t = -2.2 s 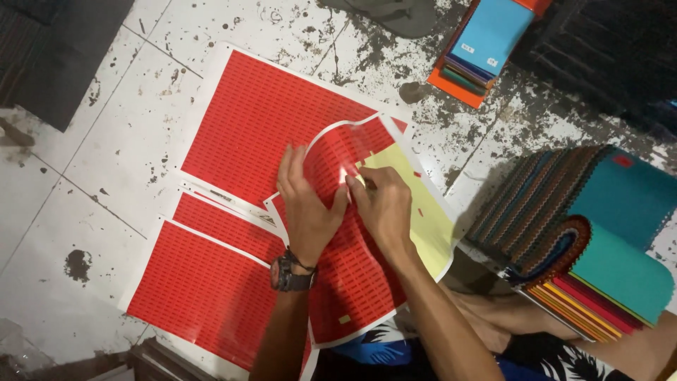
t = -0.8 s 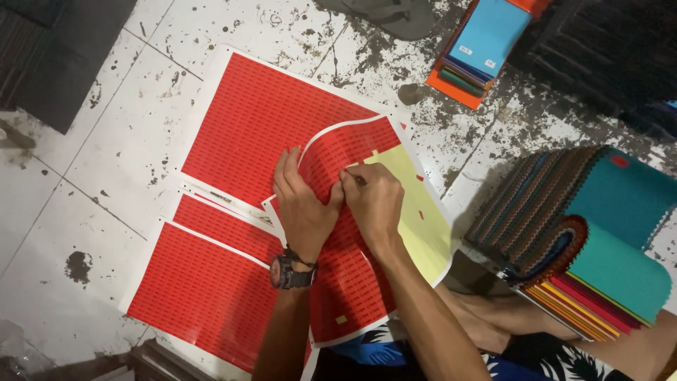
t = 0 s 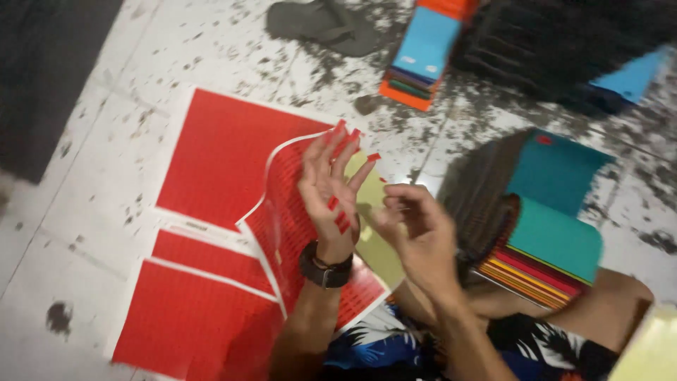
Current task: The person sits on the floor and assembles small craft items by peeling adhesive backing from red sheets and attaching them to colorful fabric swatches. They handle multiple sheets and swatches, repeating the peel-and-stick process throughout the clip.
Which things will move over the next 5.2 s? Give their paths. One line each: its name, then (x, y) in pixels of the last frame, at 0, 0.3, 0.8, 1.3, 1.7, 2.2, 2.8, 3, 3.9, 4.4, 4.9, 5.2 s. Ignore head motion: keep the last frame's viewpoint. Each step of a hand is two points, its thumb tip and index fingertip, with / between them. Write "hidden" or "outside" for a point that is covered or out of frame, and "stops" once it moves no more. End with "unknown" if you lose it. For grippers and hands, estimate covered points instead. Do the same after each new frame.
small red sticker label: (373, 158) (542, 160) (612, 162) (547, 133) (540, 136) (530, 138) (533, 138) (538, 138) (530, 139) (553, 147) (551, 147) (541, 149)
small red sticker label: (354, 134) (548, 109) (620, 113) (544, 101) (535, 105) (525, 109) (527, 109) (533, 109) (524, 109) (554, 105) (541, 102) hidden
small red sticker label: (341, 125) (516, 101) (590, 100) (543, 100) (512, 100) (503, 103) (504, 103) (510, 103) (502, 105) (529, 96) hidden hidden
left hand: (307, 162)/(323, 138) (518, 131)/(534, 162) (611, 130)/(590, 163) (531, 113)/(535, 133) (524, 120)/(527, 136) (514, 122)/(517, 136) (518, 120)/(521, 138) (523, 119)/(527, 136) (513, 120)/(520, 138) (549, 117)/(544, 143) (550, 131)/(543, 119) (510, 149)/(522, 143)
right hand: (374, 216)/(390, 189) (588, 184)/(585, 168) (603, 173)/(604, 164) (568, 172)/(567, 174) (576, 174)/(573, 175) (560, 170)/(561, 169) (556, 181)/(554, 180) (557, 189)/(551, 188) (551, 174)/(549, 163) (565, 162)/(557, 155) (558, 160)/(552, 160) (551, 159)/(542, 157)

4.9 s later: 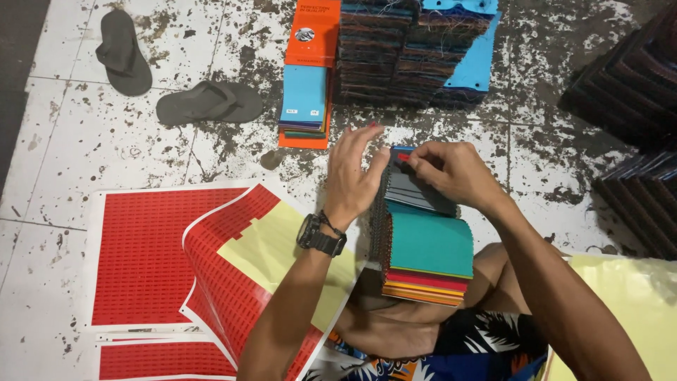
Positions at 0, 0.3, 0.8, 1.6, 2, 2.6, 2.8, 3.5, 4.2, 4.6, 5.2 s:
small red sticker label: (373, 125) hidden hidden (392, 158) (398, 158) (400, 158) (401, 158) hidden hidden hidden hidden
small red sticker label: hidden hidden hidden hidden (360, 133) (374, 144) (379, 148) (397, 162) (401, 157) stops
left hand: (385, 148)/(387, 135) (370, 168)/(380, 159) (379, 167)/(393, 164) (373, 168)/(385, 132) (362, 168)/(383, 151) (372, 167)/(391, 165) (374, 166)/(394, 164) (374, 172)/(390, 131) (366, 165)/(383, 156) (364, 169)/(383, 160) (377, 166)/(394, 162)
right hand: (411, 166)/(409, 166) (408, 166)/(404, 165) (411, 170)/(415, 168) (406, 171)/(403, 163) (407, 165)/(407, 167) (414, 165)/(412, 152) (418, 161)/(418, 156) (409, 171)/(405, 171) (408, 166)/(408, 166) (408, 164)/(406, 165) (420, 164)/(415, 151)

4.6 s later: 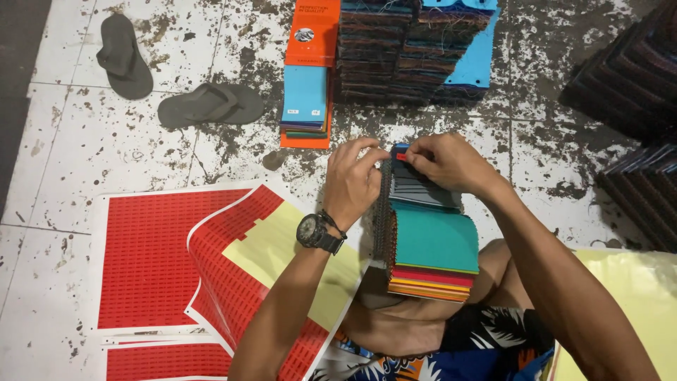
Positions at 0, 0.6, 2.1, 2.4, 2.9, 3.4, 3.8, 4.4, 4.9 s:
left hand: (368, 167)/(387, 157) (380, 163)/(397, 159) (374, 151)/(387, 125) (360, 162)/(383, 157) (382, 163)/(397, 160) (353, 158)/(377, 147) (387, 133)/(400, 117) (367, 119)/(373, 113) (376, 163)/(391, 155)
right hand: (411, 161)/(409, 162) (423, 160)/(418, 148) (410, 164)/(406, 166) (411, 161)/(408, 164) (413, 167)/(420, 165) (425, 159)/(428, 159) (414, 179)/(411, 170) (418, 161)/(415, 162) (409, 163)/(409, 164)

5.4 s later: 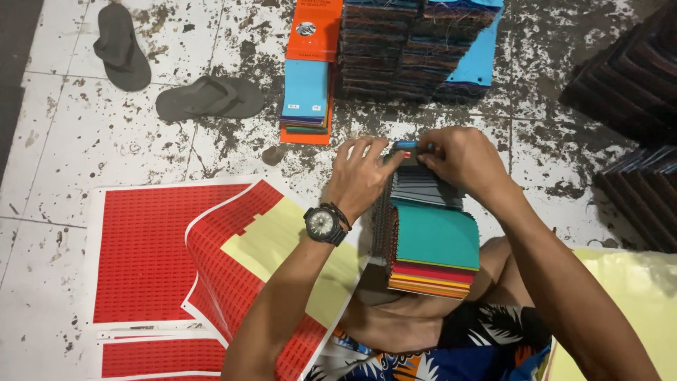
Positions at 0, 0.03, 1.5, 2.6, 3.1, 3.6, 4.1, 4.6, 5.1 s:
small red sticker label: hidden hidden hidden hidden (400, 166) (405, 155) (404, 154) (405, 153) hidden
left hand: (378, 158)/(398, 155) (377, 158)/(398, 155) (376, 158)/(390, 154) (387, 121)/(406, 104) (375, 104)/(391, 101) (375, 154)/(387, 151) (378, 157)/(400, 155) (378, 162)/(398, 156) (384, 167)/(408, 156)
right hand: (425, 162)/(421, 152) (425, 161)/(421, 152) (411, 157)/(411, 160) (414, 176)/(406, 164) (409, 171)/(404, 171) (412, 157)/(416, 161) (420, 160)/(417, 149) (420, 161)/(418, 150) (426, 184)/(421, 173)

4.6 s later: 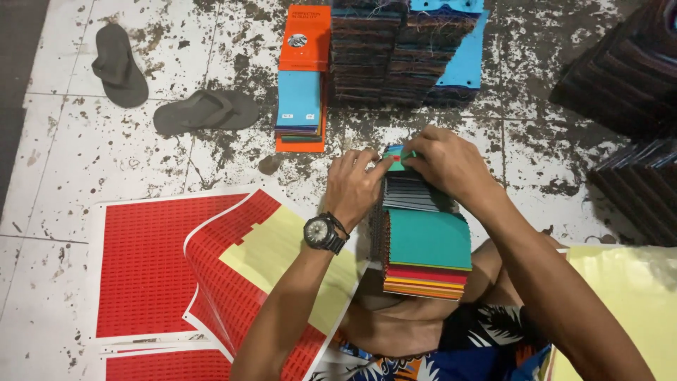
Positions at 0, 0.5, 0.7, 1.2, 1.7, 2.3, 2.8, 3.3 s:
multicolored fabric swatch book: (427, 221) (426, 222) (428, 223) (427, 222) (424, 223) (426, 230) (425, 233) (426, 240)
left hand: (371, 168)/(390, 161) (377, 173)/(399, 161) (384, 181)/(404, 175) (380, 194)/(399, 162) (402, 172)/(400, 155) (409, 226)/(421, 215) (405, 276)/(422, 256) (400, 267)/(440, 228)
right hand: (412, 165)/(409, 154) (417, 187)/(411, 177) (424, 212)/(413, 185) (427, 189)/(413, 160) (420, 163)/(410, 138) (432, 310)/(416, 281) (432, 297)/(433, 273) (435, 309)/(425, 288)

